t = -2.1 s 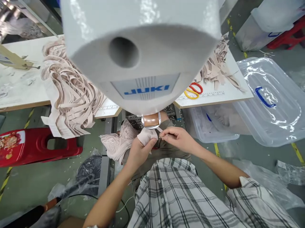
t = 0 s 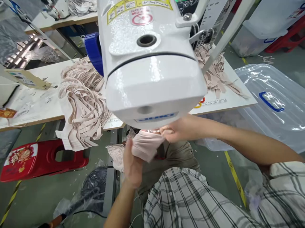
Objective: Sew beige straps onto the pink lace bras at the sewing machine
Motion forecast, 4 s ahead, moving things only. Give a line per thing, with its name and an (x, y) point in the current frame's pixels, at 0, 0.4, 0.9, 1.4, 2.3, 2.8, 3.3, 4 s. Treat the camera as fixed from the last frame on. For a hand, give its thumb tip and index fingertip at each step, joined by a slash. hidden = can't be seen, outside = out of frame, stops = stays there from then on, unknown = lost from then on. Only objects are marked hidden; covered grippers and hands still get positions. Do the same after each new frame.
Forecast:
pink lace bra: (146, 144) (144, 139) (141, 141) (145, 142) (128, 160) (128, 160) (137, 150) (147, 141)
left hand: (135, 178)/(126, 137) (158, 150)/(159, 138) (160, 146)/(161, 132) (160, 146)/(161, 133) (155, 143)/(152, 129) (156, 143)/(153, 129) (157, 142)/(153, 128) (162, 146)/(150, 130)
right hand: (169, 137)/(173, 140) (167, 131)/(174, 131) (164, 128)/(162, 130) (171, 128)/(164, 132) unknown

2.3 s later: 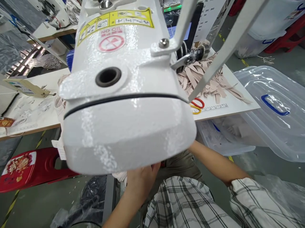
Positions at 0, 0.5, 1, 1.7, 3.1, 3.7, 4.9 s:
pink lace bra: (122, 176) (122, 176) (132, 165) (142, 154) (150, 159) (161, 156) (154, 164)
red and yellow scissors: (196, 105) (196, 105) (196, 105) (196, 105) (196, 105) (196, 105) (180, 174)
left hand: (152, 155)/(149, 140) (153, 155)/(150, 140) (154, 155)/(150, 139) (160, 159)/(146, 143) (156, 161)/(157, 171) (157, 154)/(156, 163) (148, 160)/(147, 168)

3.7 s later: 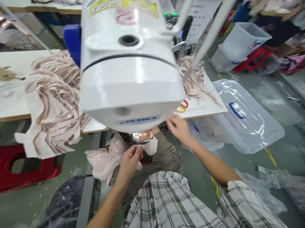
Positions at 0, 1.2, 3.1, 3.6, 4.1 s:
pink lace bra: (149, 147) (142, 153) (158, 163) (152, 171) (155, 177)
red and yellow scissors: (182, 106) (167, 160) (182, 101) stops
beige strap: hidden (137, 148) (169, 139) (170, 140) (164, 151)
left hand: (145, 144)/(144, 154) (137, 149)/(135, 158) (145, 171)/(161, 150) (138, 195)/(139, 150) outside/(145, 171)
right hand: (166, 121)/(162, 120) (169, 162)/(162, 155) (161, 147)/(159, 152) (163, 154)/(161, 158) (165, 161)/(163, 168)

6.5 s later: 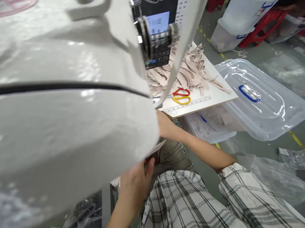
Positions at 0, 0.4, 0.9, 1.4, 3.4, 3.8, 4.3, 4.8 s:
pink lace bra: (153, 151) (133, 157) (132, 157) (138, 154) (204, 179) (187, 169) (187, 171) (187, 174)
left hand: (147, 159)/(139, 141) (146, 161)/(138, 143) (148, 161)/(141, 143) (151, 162)/(128, 145) (174, 151)/(169, 145) (173, 163)/(167, 169) unknown

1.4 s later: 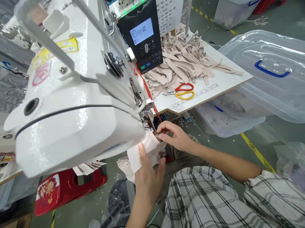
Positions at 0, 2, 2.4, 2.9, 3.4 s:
pink lace bra: (145, 151) (209, 169) (196, 162) (195, 164) (193, 166)
left hand: (159, 158)/(136, 144) (178, 146)/(174, 140) (179, 157)/(177, 163) unknown
right hand: (158, 135)/(158, 134) (194, 186)/(201, 174) (181, 74)/(182, 73) (172, 72)/(176, 70) (179, 158)/(179, 153)

